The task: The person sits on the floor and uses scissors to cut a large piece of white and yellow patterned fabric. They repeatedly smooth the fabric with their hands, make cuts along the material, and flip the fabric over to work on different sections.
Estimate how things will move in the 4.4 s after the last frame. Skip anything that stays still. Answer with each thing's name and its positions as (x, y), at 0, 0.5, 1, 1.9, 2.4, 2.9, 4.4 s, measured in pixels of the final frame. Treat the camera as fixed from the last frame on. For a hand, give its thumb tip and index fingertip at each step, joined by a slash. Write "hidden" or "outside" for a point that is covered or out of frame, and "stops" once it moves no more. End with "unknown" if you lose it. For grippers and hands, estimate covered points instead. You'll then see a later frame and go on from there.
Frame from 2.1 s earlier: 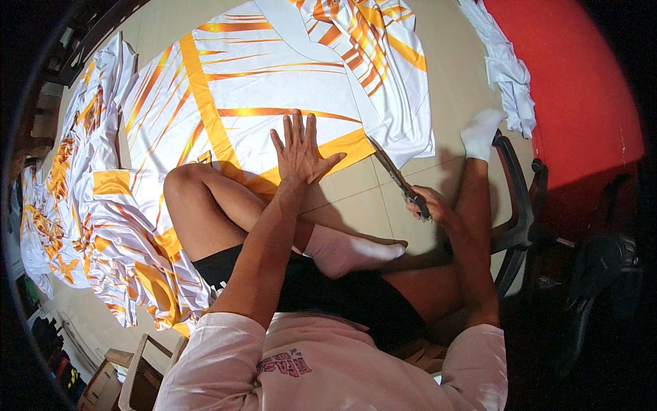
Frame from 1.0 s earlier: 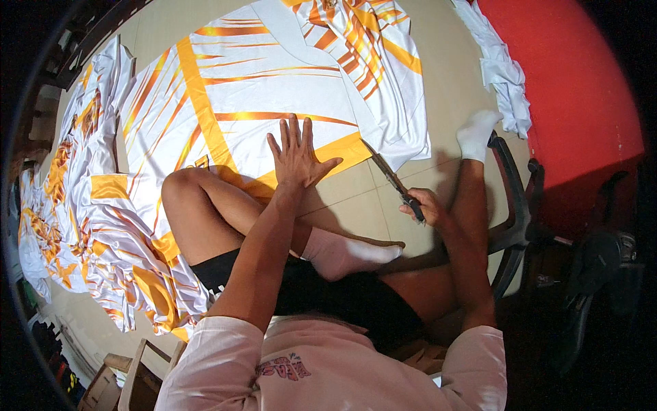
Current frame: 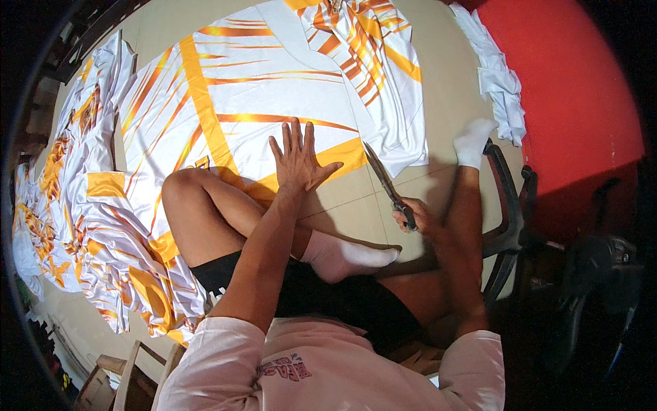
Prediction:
large black scissors: (391, 190) (381, 185) (380, 183) (378, 177) (375, 171) (375, 172) (372, 154)
right hand: (392, 214)/(399, 217) (374, 206)/(384, 212) (372, 206)/(384, 211) (369, 197)/(381, 205) (368, 189)/(376, 197) (365, 190)/(378, 198) (362, 173)/(371, 179)

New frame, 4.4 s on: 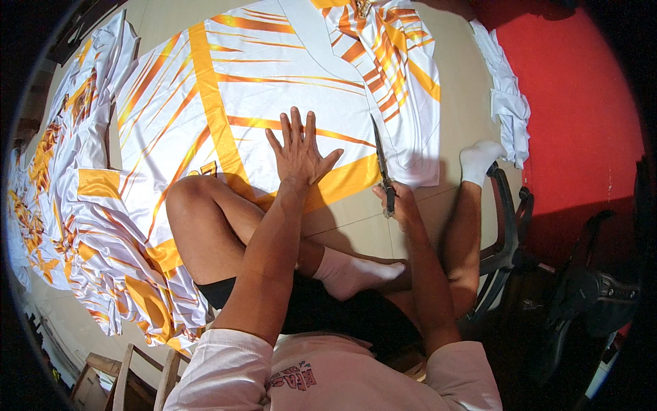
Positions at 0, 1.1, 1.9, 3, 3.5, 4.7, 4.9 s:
large black scissors: (384, 171) (382, 145) (381, 138) (379, 128) (377, 119) (398, 113) (417, 138)
white and yellow patterned fabric: (284, 99) (284, 99) (284, 99) (284, 99) (284, 99) (280, 97) (270, 105)
right hand: (373, 189)/(381, 195) (376, 160)/(381, 175) (372, 150)/(379, 161) (370, 137)/(380, 149) (372, 129)/(380, 147) (401, 138)/(414, 134) (429, 155)/(435, 156)

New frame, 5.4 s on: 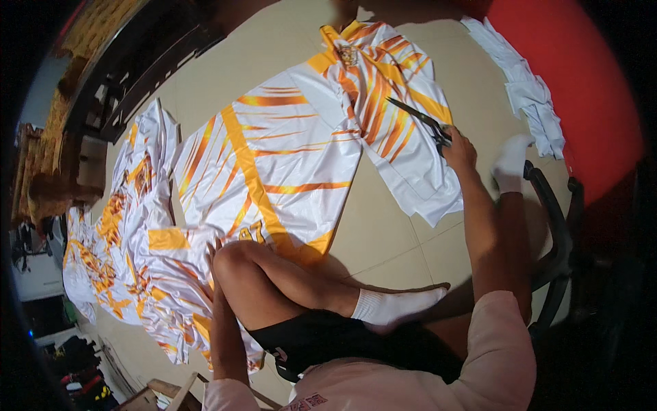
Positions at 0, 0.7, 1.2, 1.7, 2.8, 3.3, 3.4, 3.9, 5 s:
large black scissors: (425, 120) (442, 110) (489, 100) (404, 184) (404, 240) (403, 251) (393, 245) (401, 214) (404, 245)
white and yellow patterned fabric: (303, 162) (318, 173) (335, 166) (322, 158) (328, 162) (330, 165) (324, 168) (322, 160) (334, 172)
left hand: (228, 254)/(216, 241) (235, 159)/(226, 146) (264, 88)/(264, 77) (271, 224)/(263, 228) (321, 232)/(315, 229) (317, 244)/(314, 238) (312, 251)/(308, 245) (336, 212)/(308, 189) (424, 123)/(414, 95)
right hand: (443, 149)/(450, 134) (452, 141)/(457, 135) (486, 123)/(496, 114) (420, 203)/(415, 199) (419, 256)/(417, 251) (408, 271)/(418, 277) (399, 264)/(408, 267) (410, 233)/(417, 234) (411, 269)/(416, 253)

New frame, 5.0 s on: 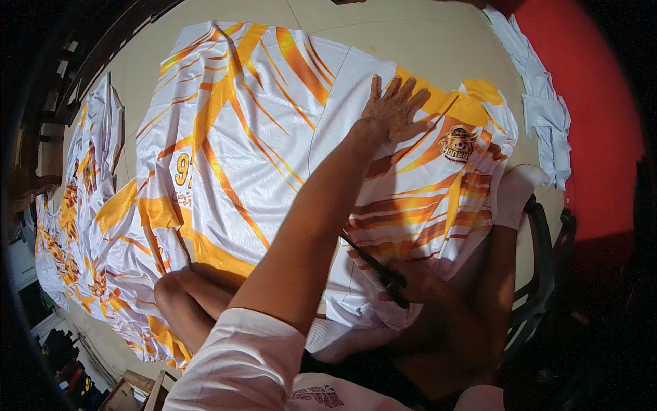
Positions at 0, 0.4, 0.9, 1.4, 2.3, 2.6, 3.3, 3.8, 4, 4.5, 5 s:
large black scissors: (378, 267) (382, 263) (386, 245) (385, 234) (387, 232) (385, 231) (381, 230) (381, 233) (377, 237) (368, 233) (362, 235)
left hand: (427, 121)/(420, 82) (244, 117)/(215, 100) (326, 228)/(276, 187) (313, 219)/(262, 187) unknown
right hand: (382, 299)/(390, 277) (385, 298)/(391, 277) (395, 275)/(401, 269) (393, 265)/(397, 251) (394, 260)/(403, 249) (393, 262)/(405, 251) (385, 261)/(388, 244) (382, 264)/(397, 257) (376, 267)/(392, 261) (367, 261)/(379, 259) (357, 263)/(373, 264)

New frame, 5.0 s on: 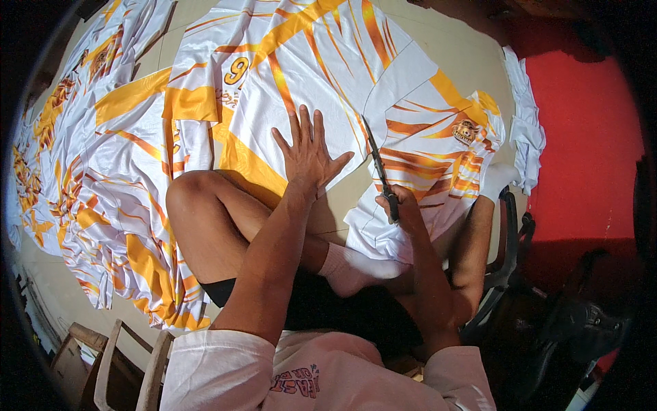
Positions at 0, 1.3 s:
right hand: (375, 201)/(387, 206) (366, 193)/(374, 203)

